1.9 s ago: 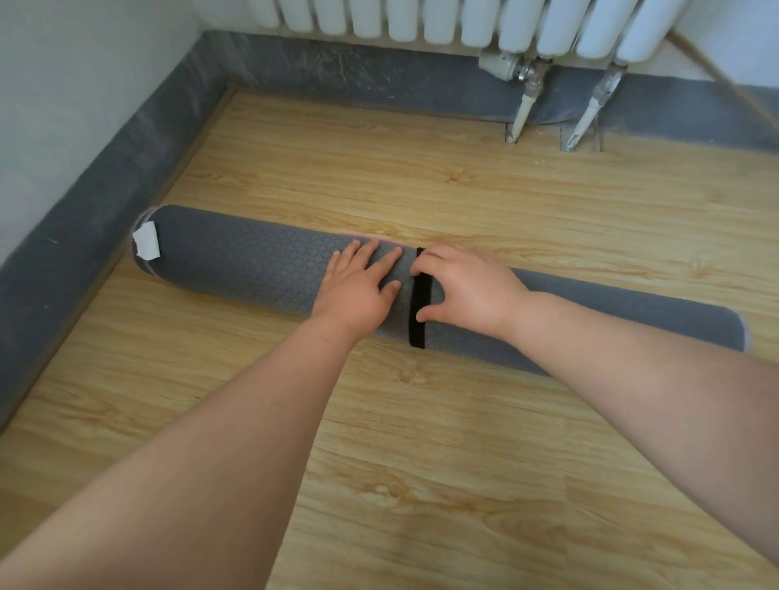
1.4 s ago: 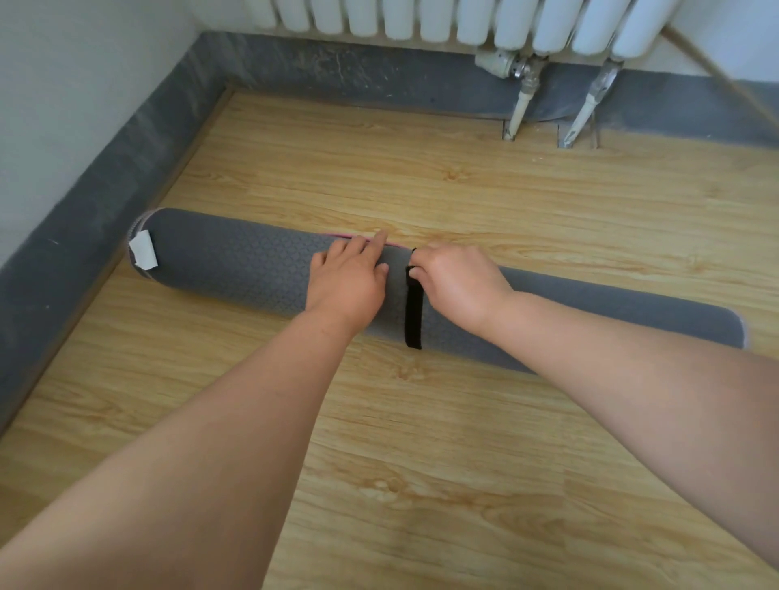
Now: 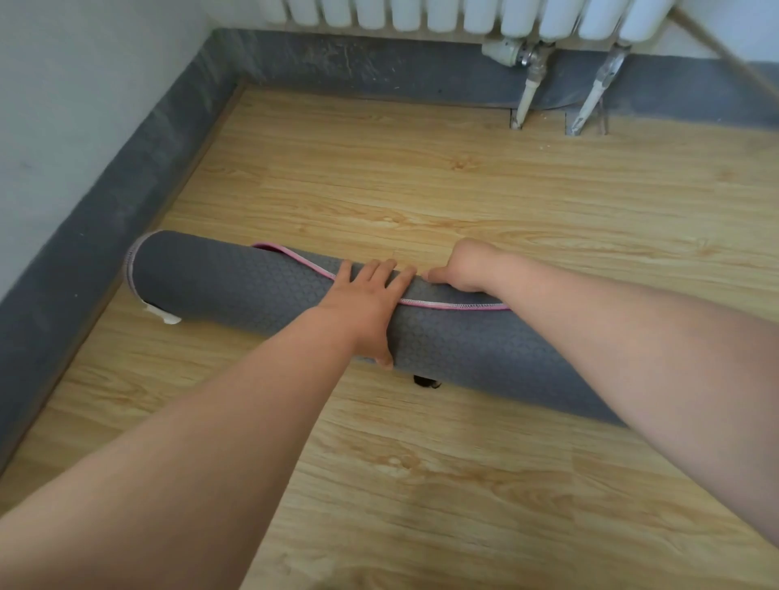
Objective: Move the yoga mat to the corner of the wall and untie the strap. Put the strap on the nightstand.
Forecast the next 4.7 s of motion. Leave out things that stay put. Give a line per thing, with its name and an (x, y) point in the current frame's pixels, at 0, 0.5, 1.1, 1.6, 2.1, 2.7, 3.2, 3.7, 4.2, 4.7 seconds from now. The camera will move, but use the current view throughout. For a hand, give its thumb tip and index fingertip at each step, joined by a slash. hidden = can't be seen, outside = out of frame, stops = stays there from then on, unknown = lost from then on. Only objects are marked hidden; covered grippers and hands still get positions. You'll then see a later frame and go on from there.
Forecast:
pink and gray yoga mat: (420, 331) (419, 316) (409, 282) (418, 275) (392, 272) stops
black strap: (426, 381) (459, 240) (501, 215) (563, 242) (539, 219) (517, 202) (507, 212) hidden hidden hidden
left hand: (393, 367)/(413, 264) (392, 332)/(405, 270) (398, 300)/(406, 225) (457, 241)/(447, 235) (562, 265)/(555, 255) (486, 197)/(487, 217) (452, 190)/(449, 230) unknown
right hand: (425, 271)/(455, 270) (470, 229)/(460, 236) (500, 191)/(500, 190) (530, 178)/(537, 194) (537, 172)/(528, 174) (523, 205)/(522, 226) (540, 268)/(533, 255) unknown

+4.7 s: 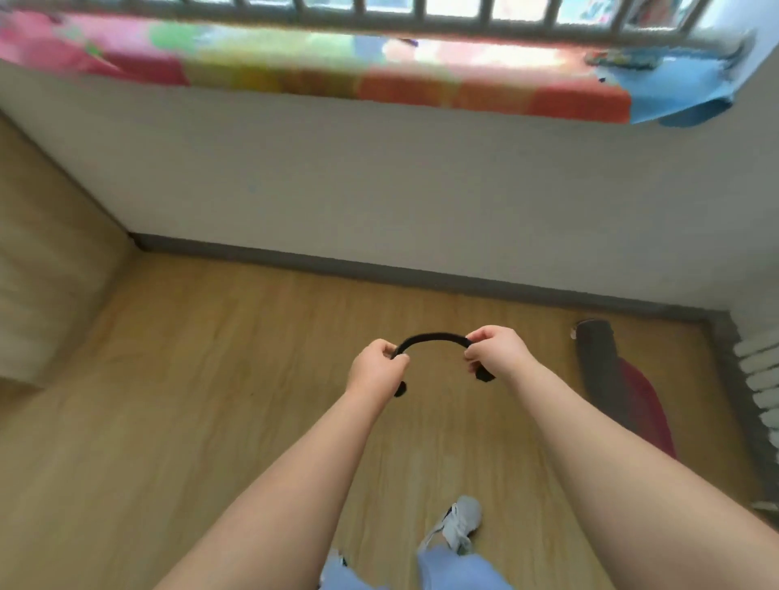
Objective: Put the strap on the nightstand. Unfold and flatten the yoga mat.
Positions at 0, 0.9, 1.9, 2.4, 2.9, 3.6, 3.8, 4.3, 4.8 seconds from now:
black strap: (437, 336) outside outside outside outside outside stops
left hand: (403, 356)/(401, 356) outside outside outside outside outside outside outside outside
right hand: (473, 359)/(464, 350) outside outside outside outside outside outside outside outside

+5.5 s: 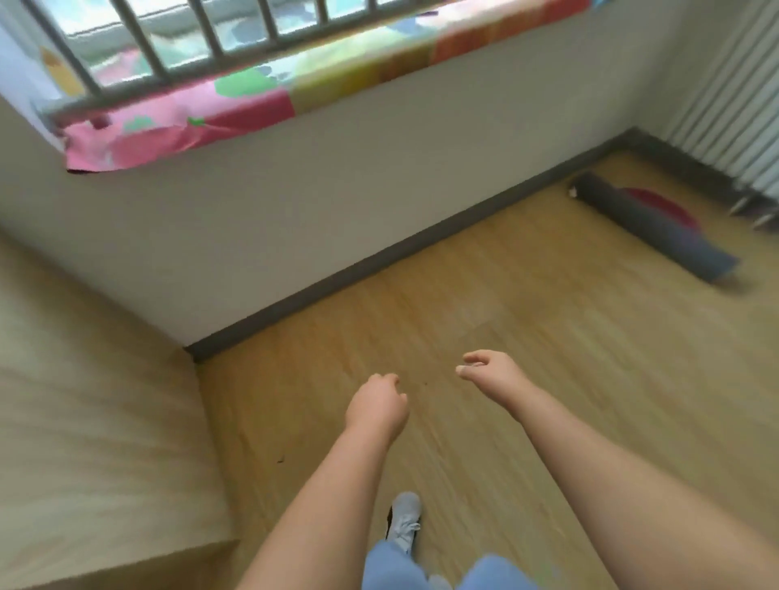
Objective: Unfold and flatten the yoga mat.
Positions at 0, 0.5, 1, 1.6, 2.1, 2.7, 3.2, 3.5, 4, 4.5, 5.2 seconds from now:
pink and gray yoga mat: (654, 225) (654, 225) (654, 225) (654, 225) (654, 225) (654, 225) (654, 225) (654, 225) (662, 231) (655, 242) (642, 253)
left hand: (401, 388)/(395, 372) (626, 300)/(618, 291) (756, 244)/(743, 238) outside outside outside outside (743, 234)/(731, 232) (700, 244)/(695, 240) (685, 259)/(668, 258) (686, 268)/(646, 268)
right hand: (459, 373)/(463, 363) (706, 313)/(711, 313) outside outside outside outside outside (758, 231)/(743, 225) (698, 236)/(687, 235) (689, 244)/(685, 244) (673, 268)/(668, 273)

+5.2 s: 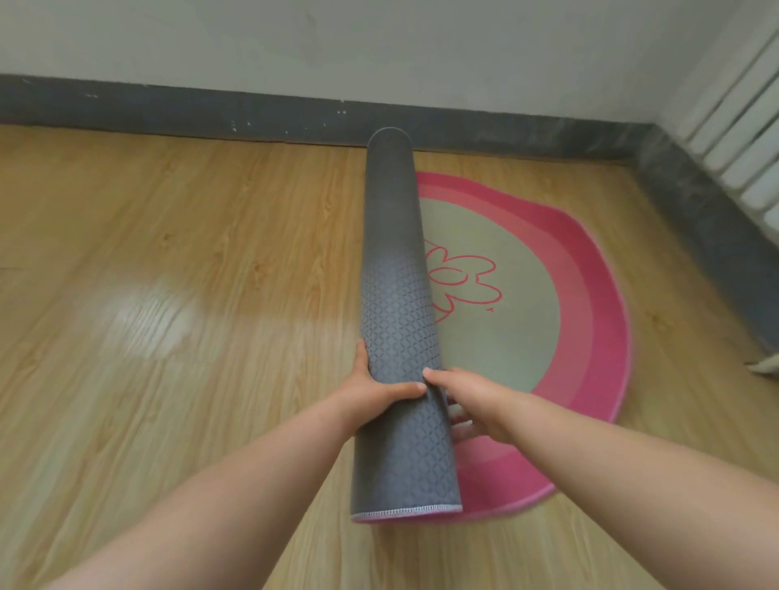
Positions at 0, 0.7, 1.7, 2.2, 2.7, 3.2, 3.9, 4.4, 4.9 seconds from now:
pink and gray yoga mat: (420, 310) (507, 307) (501, 313) (453, 308) (396, 301) (335, 288) (361, 281) stops
left hand: (429, 389)/(370, 339) (543, 380)/(474, 325) (445, 376)/(435, 375) (343, 375)/(328, 366) (236, 364)/(230, 359) (150, 356)/(137, 359) (263, 336)/(260, 316) (154, 364)/(164, 339) unknown
right hand: (421, 375)/(418, 385) (534, 378)/(531, 384) (494, 345)/(502, 362) (393, 371)/(405, 363) (313, 353)/(322, 350) (224, 348)/(209, 341) (340, 341)/(333, 341) (288, 364)/(281, 345) outside

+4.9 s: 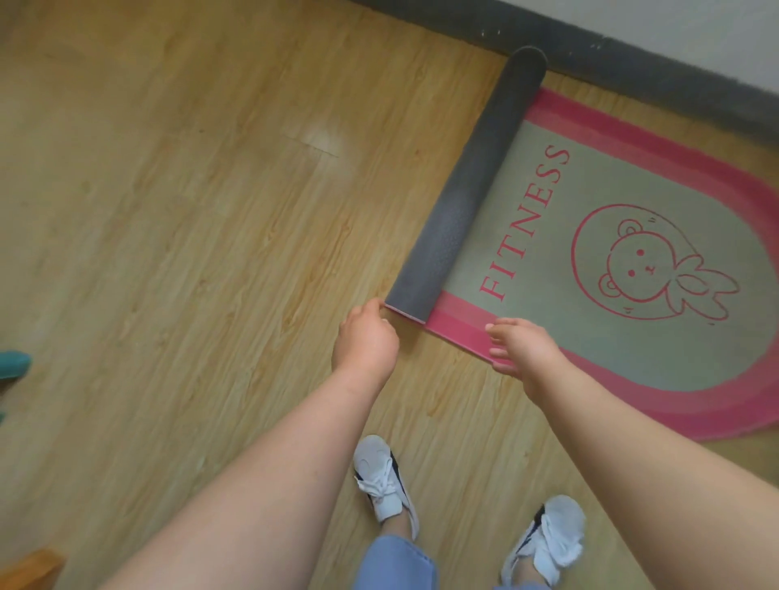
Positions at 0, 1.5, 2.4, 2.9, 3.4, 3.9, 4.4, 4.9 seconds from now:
pink and gray yoga mat: (560, 237) (560, 237) (524, 237) (507, 236) (466, 227) (443, 217) (418, 209) (418, 212)
left hand: (376, 316)/(378, 299) (395, 251)/(402, 246) (426, 248)/(427, 242) (391, 243)/(399, 239) (337, 205)/(340, 206) (301, 193)/(304, 193) (282, 213)/(278, 195) (265, 184)/(269, 189)
right hand: (488, 329)/(491, 324) (435, 270)/(444, 261) (459, 237)/(459, 236) (426, 225)/(426, 235) (370, 204)/(385, 208) (335, 199)/(345, 192) (298, 189)/(297, 173) (277, 254)/(294, 219)

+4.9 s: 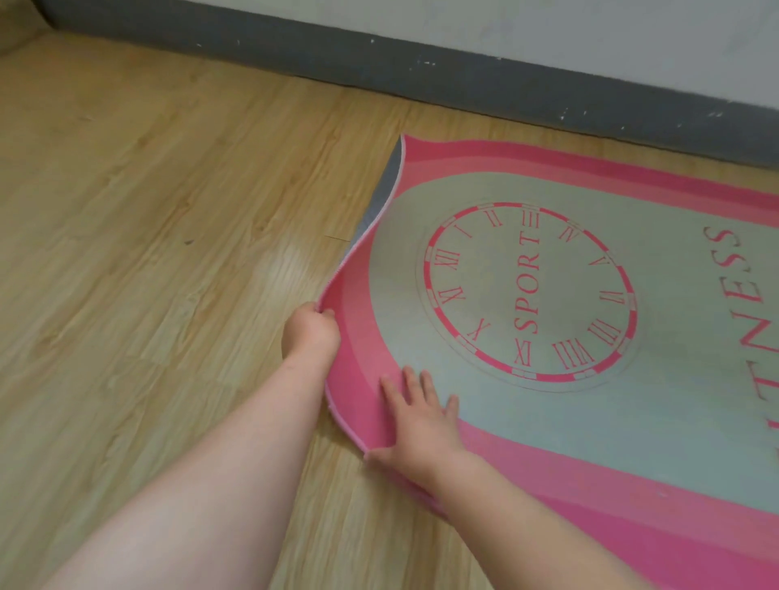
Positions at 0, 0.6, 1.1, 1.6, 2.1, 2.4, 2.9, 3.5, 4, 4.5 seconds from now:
pink and gray yoga mat: (596, 328) (555, 323) (518, 318) (497, 306) (497, 301) (502, 306) (496, 300) (508, 305) (609, 325) (609, 325)
left hand: (325, 311)/(327, 320) (268, 325)/(260, 334) (283, 318)/(290, 300) (297, 272)/(284, 250) (305, 217)/(305, 197) (310, 206)/(314, 185) (286, 257)/(294, 233) (277, 354)/(288, 325) (404, 371)/(414, 348) (547, 348)/(553, 318)
right hand: (364, 456)/(385, 370) (337, 456)/(338, 375) (339, 369)/(341, 318) (332, 322)/(332, 262) (332, 312)/(326, 245) (331, 309)/(326, 242) (331, 312)/(329, 248) (359, 354)/(325, 340) (503, 391)/(467, 366) (666, 389)/(617, 356)

